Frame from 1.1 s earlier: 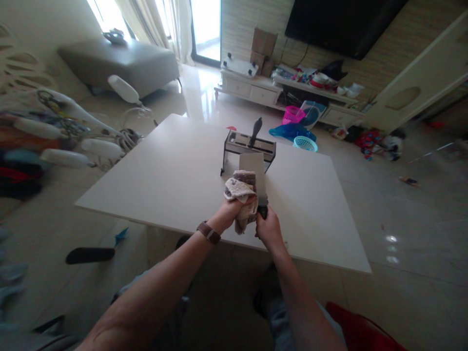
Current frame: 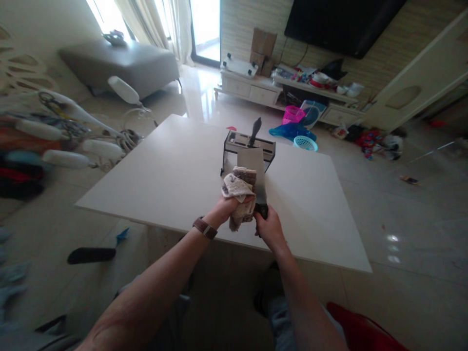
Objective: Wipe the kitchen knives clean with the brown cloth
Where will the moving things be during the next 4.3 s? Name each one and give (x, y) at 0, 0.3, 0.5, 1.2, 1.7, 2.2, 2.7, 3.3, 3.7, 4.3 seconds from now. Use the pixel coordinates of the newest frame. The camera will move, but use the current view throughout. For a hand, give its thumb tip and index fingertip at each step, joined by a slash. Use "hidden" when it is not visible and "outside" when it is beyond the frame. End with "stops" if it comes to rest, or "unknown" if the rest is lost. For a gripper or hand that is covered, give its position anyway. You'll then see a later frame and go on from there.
steel cleaver with black handle: (258, 181) (256, 181) (256, 182) (252, 187) (251, 184) (265, 178) (254, 177) (250, 181) (244, 187) (245, 189)
brown and beige cloth: (240, 192) (236, 190) (234, 189) (228, 185) (227, 183) (230, 180) (233, 184) (228, 181) (222, 179) (214, 175)
left hand: (254, 197)/(248, 187) (249, 195)/(243, 183) (248, 195)/(242, 183) (241, 186)/(236, 180) (241, 184)/(235, 178) (220, 168)/(229, 167) (232, 173)/(239, 173) (236, 174)/(233, 169) unknown
right hand: (254, 211)/(255, 211) (255, 210)/(256, 211) (254, 209)/(256, 211) (263, 204)/(254, 211) (263, 202)/(255, 210) (269, 204)/(263, 204) (253, 210)/(257, 205) (248, 215)/(252, 214) (247, 218)/(249, 214) (247, 219)/(249, 215)

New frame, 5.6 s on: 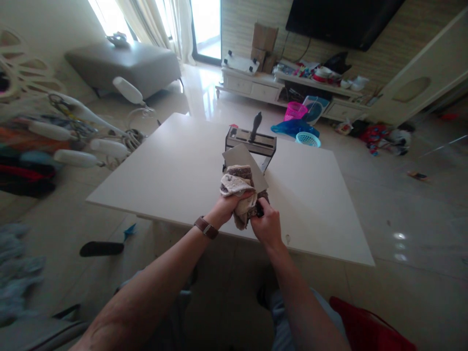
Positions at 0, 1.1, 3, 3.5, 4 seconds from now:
steel cleaver with black handle: (254, 175) (243, 180) (237, 184) (243, 183) (236, 184)
brown and beige cloth: (241, 191) (215, 171) (204, 169) (215, 172) (197, 166)
left hand: (255, 192)/(248, 185) (227, 166)/(220, 163) (210, 159)/(209, 158) (224, 164)/(220, 162) (205, 155)/(202, 156)

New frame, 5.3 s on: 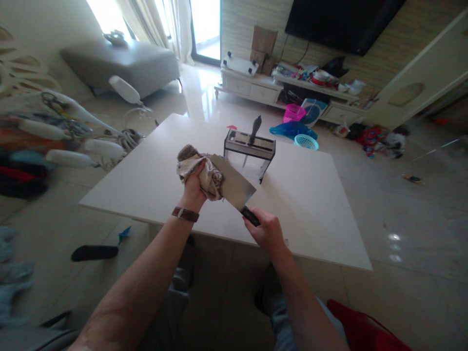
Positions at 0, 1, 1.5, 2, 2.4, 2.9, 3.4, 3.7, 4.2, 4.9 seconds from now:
steel cleaver with black handle: (235, 186) (240, 189) (240, 199) (242, 187) (249, 179) (249, 181) (245, 185) (247, 182) (238, 185) (247, 182)
brown and beige cloth: (200, 171) (205, 175) (212, 177) (219, 179) (225, 181) (228, 183) (221, 180) (233, 189) (214, 179) (234, 191)
left hand: (207, 159)/(207, 159) (216, 170)/(212, 166) unknown
right hand: (245, 218)/(242, 212) (251, 221)/(248, 214) (257, 227)/(252, 220) (255, 220)/(252, 212) (252, 212)/(253, 209) (248, 214)/(247, 208) (247, 216)/(246, 214) (249, 216)/(248, 214) (240, 218)/(239, 212) (250, 219)/(248, 216)

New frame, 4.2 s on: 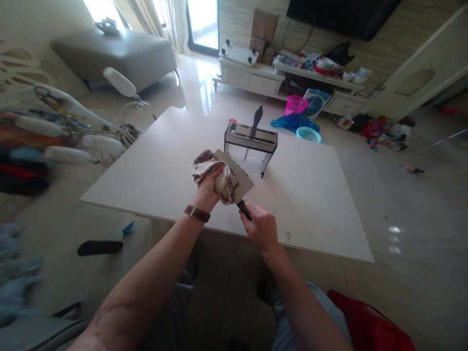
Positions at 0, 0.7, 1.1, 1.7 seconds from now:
steel cleaver with black handle: (239, 179) (248, 176) (241, 180) (247, 173)
brown and beige cloth: (215, 174) (235, 185) (219, 177) (236, 186)
left hand: (225, 166)/(220, 164) (247, 181)/(241, 178) (230, 169)/(225, 167) (250, 184)/(244, 181)
right hand: (242, 212)/(241, 207) (251, 213)/(250, 210) (241, 214)/(240, 208) (248, 211)/(251, 209)

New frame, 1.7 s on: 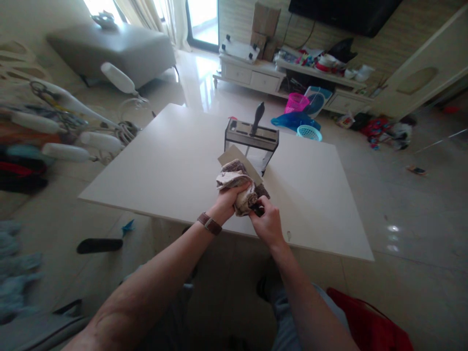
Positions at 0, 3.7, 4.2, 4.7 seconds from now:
steel cleaver with black handle: (248, 172) (248, 174) (230, 172) (223, 177)
brown and beige cloth: (237, 184) (265, 212) (257, 205) (285, 202)
left hand: (251, 183)/(244, 179) (260, 196)/(262, 200) (249, 192)/(255, 195) (228, 189)/(232, 203)

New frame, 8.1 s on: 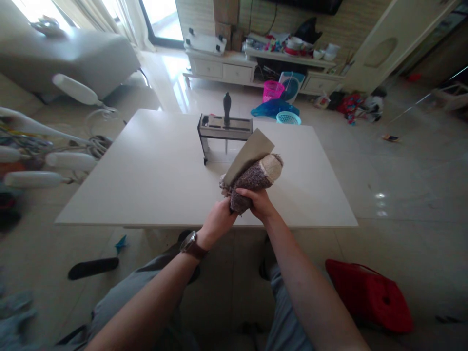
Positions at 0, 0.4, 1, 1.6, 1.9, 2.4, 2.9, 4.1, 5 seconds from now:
steel cleaver with black handle: (242, 165) (244, 164) (243, 165) (248, 178) (252, 185) (248, 182) (249, 182) (251, 174) (248, 172)
brown and beige cloth: (255, 179) (255, 179) (260, 181) (274, 177) (295, 176) (285, 175) (301, 176) (276, 177) (269, 180)
left hand: (237, 209)/(239, 206) (239, 210)/(240, 209) (231, 206)/(228, 210) (238, 215)/(232, 218) (234, 217)/(228, 220) (228, 215)/(224, 218) (224, 212)/(215, 213) (235, 210)/(227, 212) (231, 209)/(227, 213)
right hand: (236, 190)/(239, 181) (235, 187)/(242, 178) (240, 187)/(248, 178) (257, 177)/(265, 173) (279, 171)/(285, 170) (271, 173)/(276, 170) (286, 171)/(290, 170) (261, 175)/(267, 172) (253, 178)/(256, 176)

